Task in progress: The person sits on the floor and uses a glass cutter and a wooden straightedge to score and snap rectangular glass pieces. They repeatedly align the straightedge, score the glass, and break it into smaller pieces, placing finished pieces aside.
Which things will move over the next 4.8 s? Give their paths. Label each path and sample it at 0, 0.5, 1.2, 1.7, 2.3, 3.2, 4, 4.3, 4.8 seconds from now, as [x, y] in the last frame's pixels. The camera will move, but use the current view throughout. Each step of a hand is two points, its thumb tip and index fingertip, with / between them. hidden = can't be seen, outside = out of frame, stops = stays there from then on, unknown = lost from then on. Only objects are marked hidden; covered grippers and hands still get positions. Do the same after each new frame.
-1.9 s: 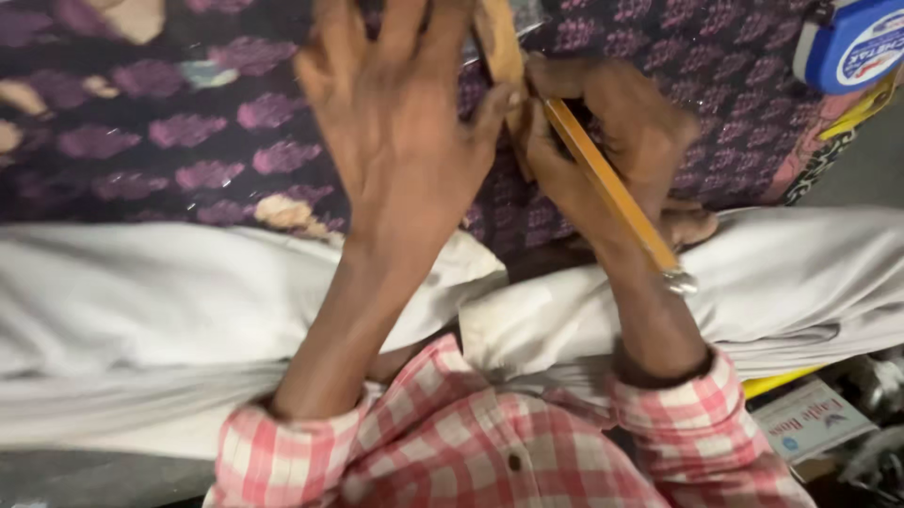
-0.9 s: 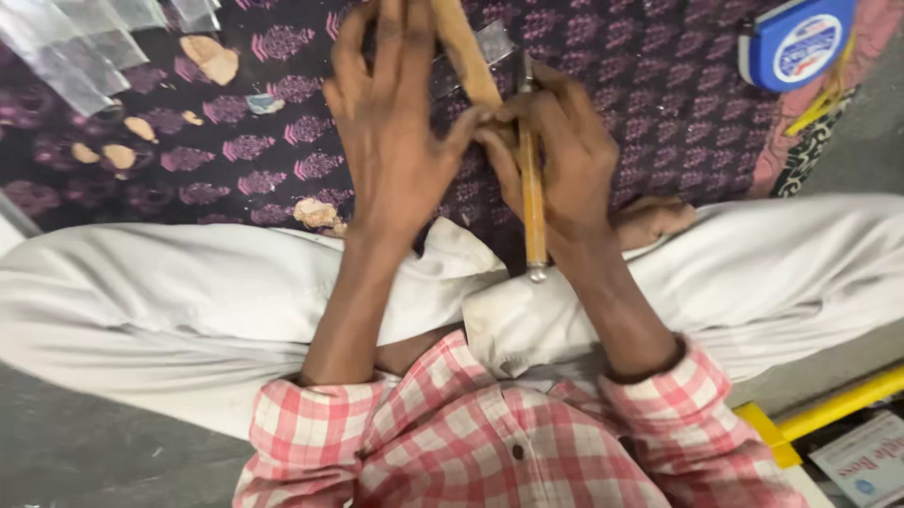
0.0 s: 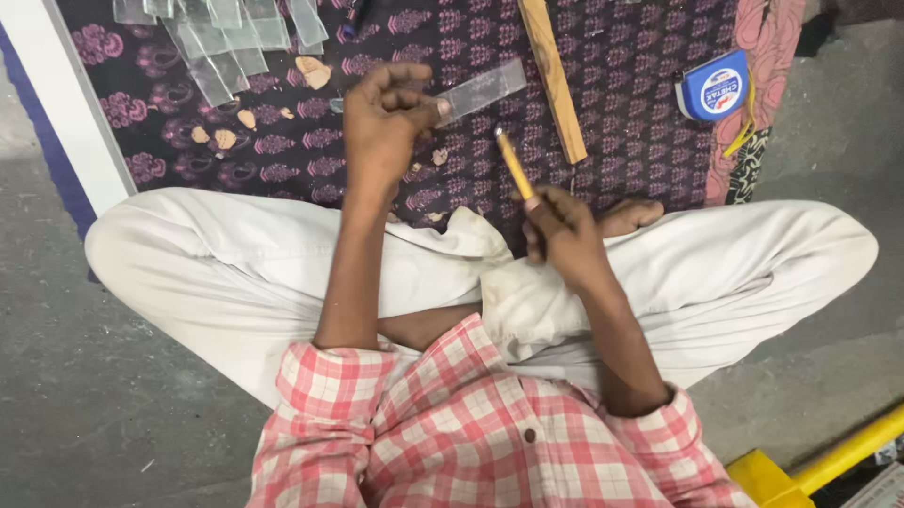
yellow-handled glass cutter: [523, 183] [517, 161] [529, 149] [527, 145] [519, 150] [505, 153] [493, 152] [499, 151] [494, 159]
clear glass strip: [477, 92] [478, 97] [472, 95] [473, 94] [457, 96] stops
left hand: [442, 107]/[427, 71] [439, 114]/[418, 61] [433, 110]/[410, 57] [431, 110]/[408, 59] [429, 108]/[406, 56] [430, 102]/[393, 49] [429, 100]/[371, 36] [429, 102]/[364, 32] [427, 101]/[359, 31]
right hand: [529, 201]/[513, 198] [526, 184]/[511, 165] [539, 173]/[519, 158] [537, 174]/[515, 158] [537, 177]/[513, 166] [520, 185]/[493, 173] stops

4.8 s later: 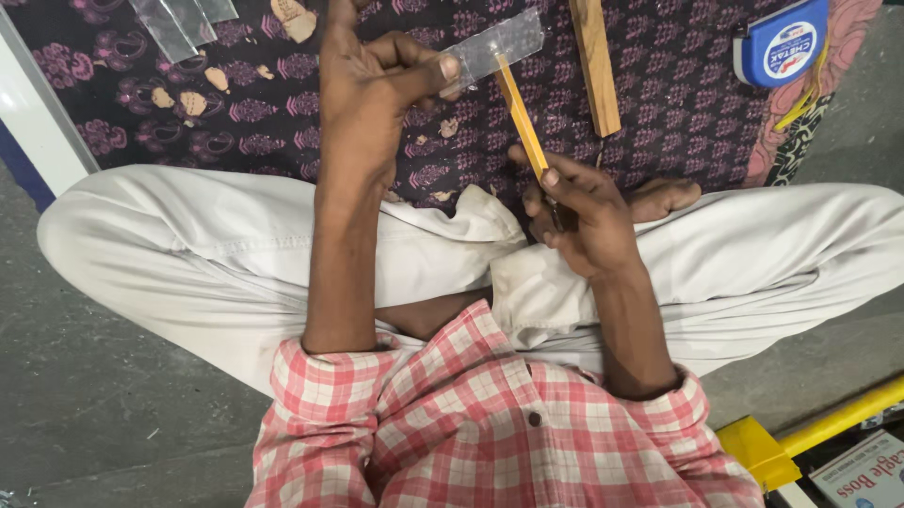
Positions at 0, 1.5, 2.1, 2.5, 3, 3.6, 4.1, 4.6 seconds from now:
clear glass strip: [492, 51] [494, 35] [485, 46] [485, 40] [458, 40] [393, 19] [408, 8] [428, 17]
left hand: [451, 64]/outside [448, 62]/outside [459, 54]/outside [465, 48]/outside [453, 43]/outside [389, 6]/outside [406, 4]/outside [426, 17]/outside
right hand: [551, 174]/[521, 155] [571, 172]/[528, 148] [567, 165]/[526, 142] [550, 169]/[513, 142] [541, 169]/[525, 143] [459, 1]/outside [487, 1]/outside outside

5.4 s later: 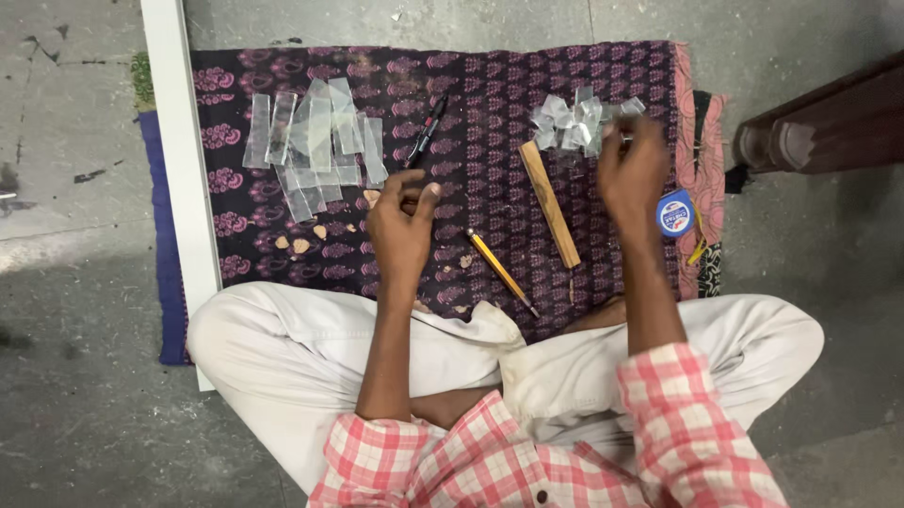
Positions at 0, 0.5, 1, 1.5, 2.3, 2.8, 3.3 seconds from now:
wooden straightedge: [549, 203] [590, 224] [595, 232] [593, 230] [603, 223] stops
left hand: [436, 187]/[421, 174] [358, 205]/[331, 190] [363, 201]/[315, 186] [367, 199]/[316, 181] [371, 169]/[315, 158] [378, 169]/[321, 164] [372, 174]/[325, 159]
right hand: [605, 128]/[605, 123] [583, 219]/[596, 202] [583, 160]/[603, 158] [586, 233]/[609, 209] [631, 163]/[635, 99] [643, 154]/[637, 116] [648, 144]/[640, 113]

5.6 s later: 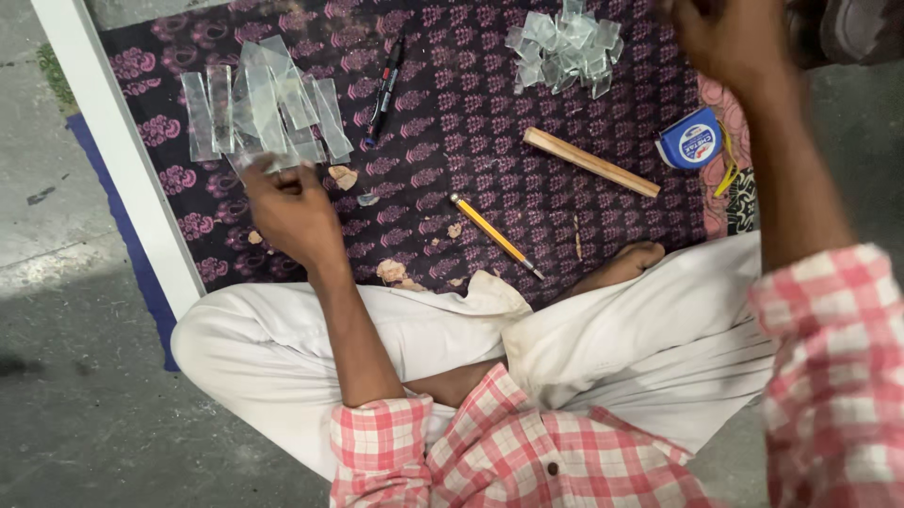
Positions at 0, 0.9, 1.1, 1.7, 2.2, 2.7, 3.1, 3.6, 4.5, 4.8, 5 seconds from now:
yellow-handled glass cutter: [496, 236] [496, 236] [496, 236] [496, 236] [496, 236] [496, 236] [489, 237] [579, 198] [592, 189] stops
wooden straightedge: [590, 162] [585, 176] [581, 175] [598, 176] [598, 176] [593, 171] [588, 170] [588, 170] [508, 221] [524, 209] [504, 208]
clear glass strip: hidden hidden hidden hidden hidden [279, 206] [290, 252] [473, 215] [469, 217] [474, 219] [469, 206]
left hand: [312, 169]/[273, 161] [315, 185]/[257, 186] [318, 188]/[247, 192] [251, 195]/[245, 198] [261, 182]/[245, 195] [264, 175]/[255, 181] [275, 231]/[272, 230] [446, 234]/[419, 200] [449, 234]/[434, 201] [452, 237]/[441, 209] [454, 225]/[441, 200]

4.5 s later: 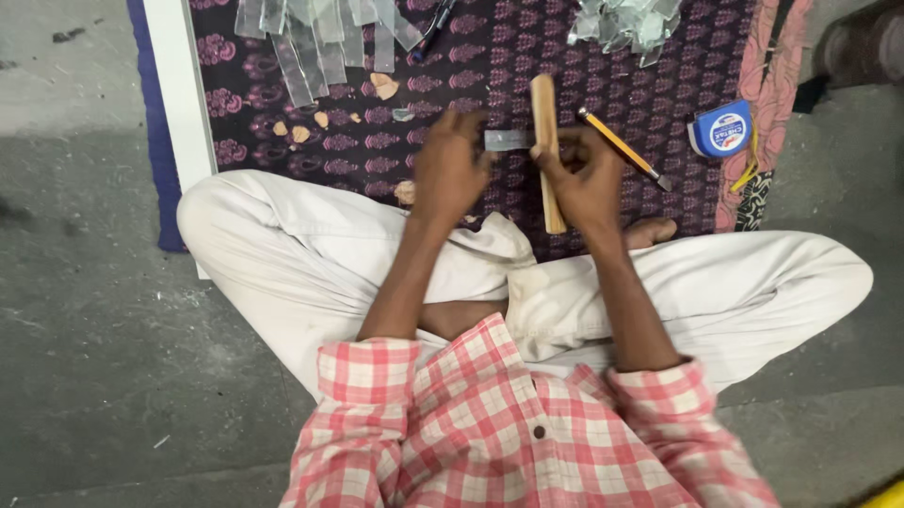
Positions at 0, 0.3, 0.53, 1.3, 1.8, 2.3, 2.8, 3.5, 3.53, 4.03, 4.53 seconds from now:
yellow-handled glass cutter: [623, 148] [623, 148] [623, 148] [623, 148] [623, 148] [646, 144] [625, 203] [555, 206] [554, 207] [550, 220] [521, 234]
wooden straightedge: [548, 152] [566, 144] [548, 138] [492, 134] [492, 142] [497, 156] [494, 154] [494, 150] [493, 153] [498, 141] [513, 139]
clear glass strip: [510, 140] [513, 143] [512, 128] [515, 112] [517, 115] [519, 121] [515, 120] hidden hidden hidden [539, 119]
left hand: [485, 152]/[478, 114] [485, 158]/[483, 126] [491, 145]/[486, 115] [492, 152]/[478, 91] [489, 152]/[483, 111] [495, 157]/[487, 112] [492, 165]/[481, 120] [489, 154]/[482, 118] [489, 157]/[482, 121] [494, 156]/[483, 118] [511, 169]/[502, 108]
right hand: [540, 149]/[559, 135] [557, 139]/[573, 129] [536, 140]/[554, 125] [493, 149]/[503, 126] [486, 149]/[500, 126] [620, 147]/[628, 134] [587, 162]/[585, 155] [510, 150]/[511, 130] [509, 151]/[510, 130] [512, 145]/[509, 135] [508, 186]/[521, 169]

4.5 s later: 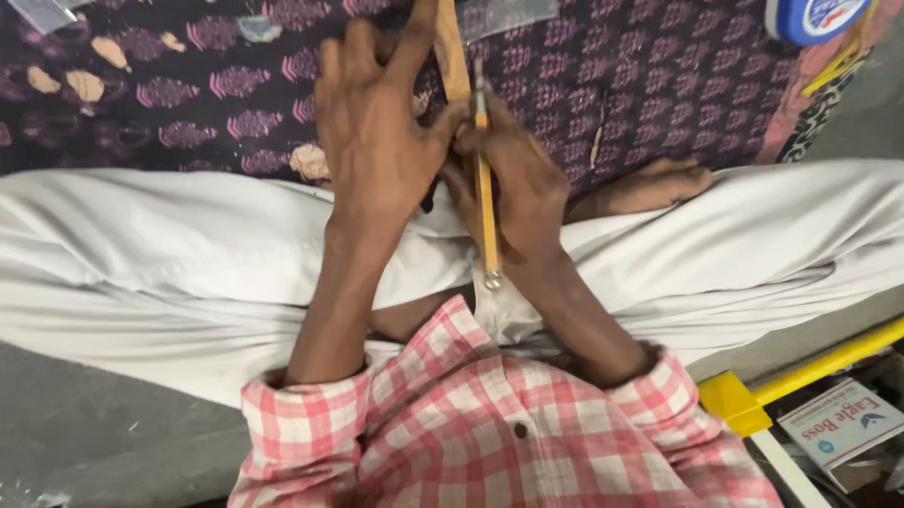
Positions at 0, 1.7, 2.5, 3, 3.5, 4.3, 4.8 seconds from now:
yellow-handled glass cutter: [484, 183] [562, 135] [540, 159] [524, 168] [571, 168] [569, 172] [541, 167]
wooden straightedge: [453, 68] [451, 89] [468, 66] [509, 54] [498, 79] [508, 57] [544, 52]
clear glass strip: [501, 14] hidden hidden [538, 20] hidden hidden [517, 38]
left hand: [457, 111]/outside [432, 78]/[417, 50] [466, 83]/[441, 28] [509, 88]/[484, 6] [495, 73]/[470, 22] [505, 69]/[488, 11] [525, 83]/[510, 5]
right hand: [452, 153]/[470, 130] [482, 77]/[487, 58] [498, 94]/[500, 89] [508, 123]/[514, 115] [531, 95]/[540, 74] [536, 107]/[548, 86] [542, 113]/[558, 94]

